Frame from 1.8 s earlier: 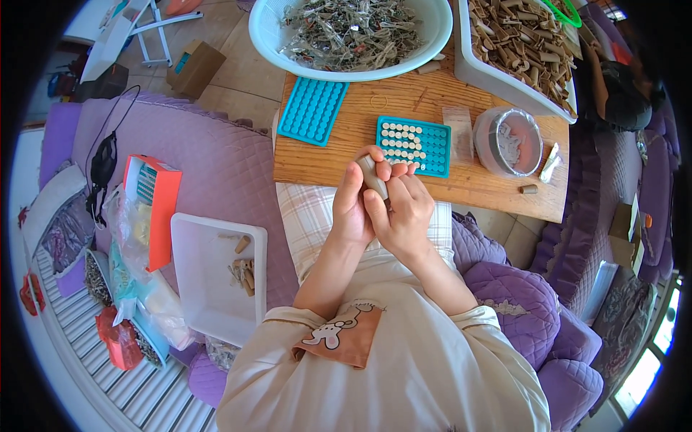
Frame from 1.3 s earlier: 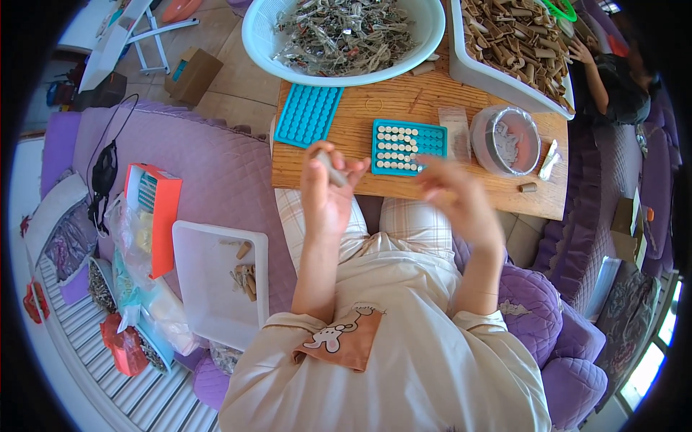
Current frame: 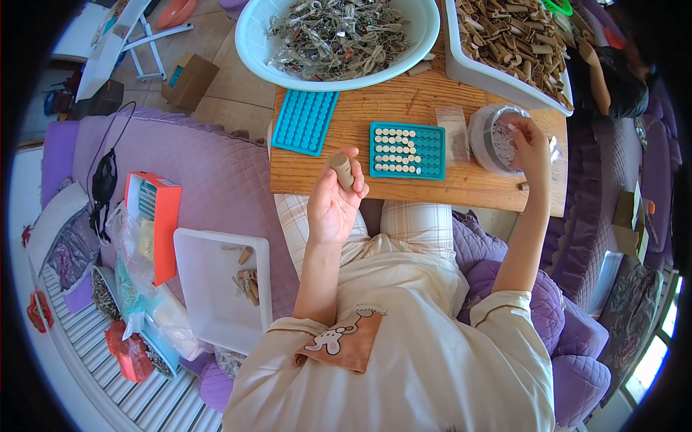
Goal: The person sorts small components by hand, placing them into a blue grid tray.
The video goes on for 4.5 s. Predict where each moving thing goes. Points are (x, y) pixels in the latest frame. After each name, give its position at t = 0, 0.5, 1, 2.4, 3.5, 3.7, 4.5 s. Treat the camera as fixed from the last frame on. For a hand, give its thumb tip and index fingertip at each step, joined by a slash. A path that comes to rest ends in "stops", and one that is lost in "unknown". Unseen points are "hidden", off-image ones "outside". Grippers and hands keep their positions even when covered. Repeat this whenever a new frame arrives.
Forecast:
brown cylindrical casing: (343, 172) (364, 174) (386, 195) (394, 199) (395, 201) (399, 197) (400, 249)
small clear plastic tab: hidden (487, 136) (399, 181) hidden hidden hidden hidden
left hand: (325, 167)/(352, 152) (361, 179)/(373, 159) (370, 179)/(399, 170) (388, 182)/(406, 176) (386, 183)/(408, 184) (392, 188)/(408, 176) (407, 278)/(377, 244)
right hand: (515, 132)/(510, 123) (494, 136)/(491, 128) (409, 185)/(413, 180) (408, 188)/(412, 184) (411, 191)/(407, 185) (412, 196)/(412, 180) (399, 269)/(411, 233)

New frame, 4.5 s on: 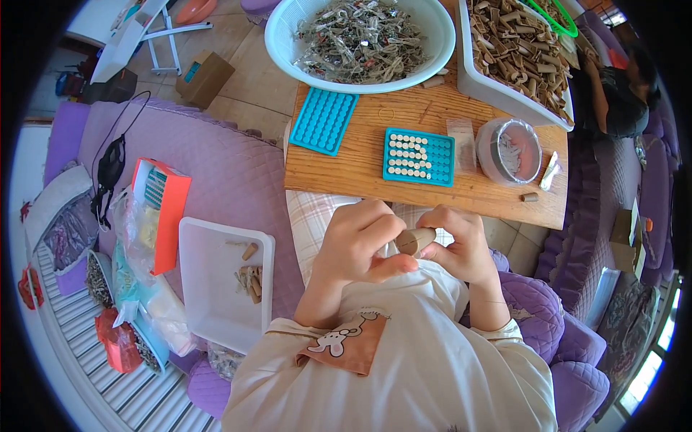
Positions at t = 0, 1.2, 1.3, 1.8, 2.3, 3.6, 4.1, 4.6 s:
brown cylindrical casing: (415, 240) (215, 254) (217, 274) hidden hidden hidden hidden hidden
brown half-shell casing piece: hidden hidden hidden hidden (514, 43) (458, 175) stops
tangle of small wired components: hidden hidden hidden hidden (377, 47) (361, 2) outside outside
left hand: (423, 266)/(394, 233) (207, 249)/(204, 263) (212, 263)/(206, 276) (227, 241)/(221, 243) (372, 52)/(375, 51) outside unknown
right hand: (414, 259)/(425, 227) (522, 144)/(513, 142) (534, 120)/(527, 120) (502, 41)/(501, 34) (512, 46)/(513, 37) (455, 177)/(462, 172) (449, 178)/(456, 173) (452, 183)/(458, 177)

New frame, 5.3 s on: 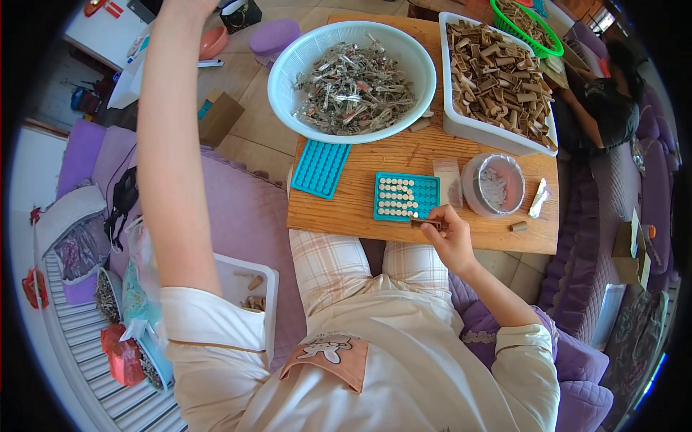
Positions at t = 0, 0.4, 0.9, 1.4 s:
tangle of small wired components: (286, 45) (299, 63) (306, 92) (307, 77)
left hand: outside (297, 59)/(296, 60) (305, 74)/(303, 76) (308, 69)/(310, 72)

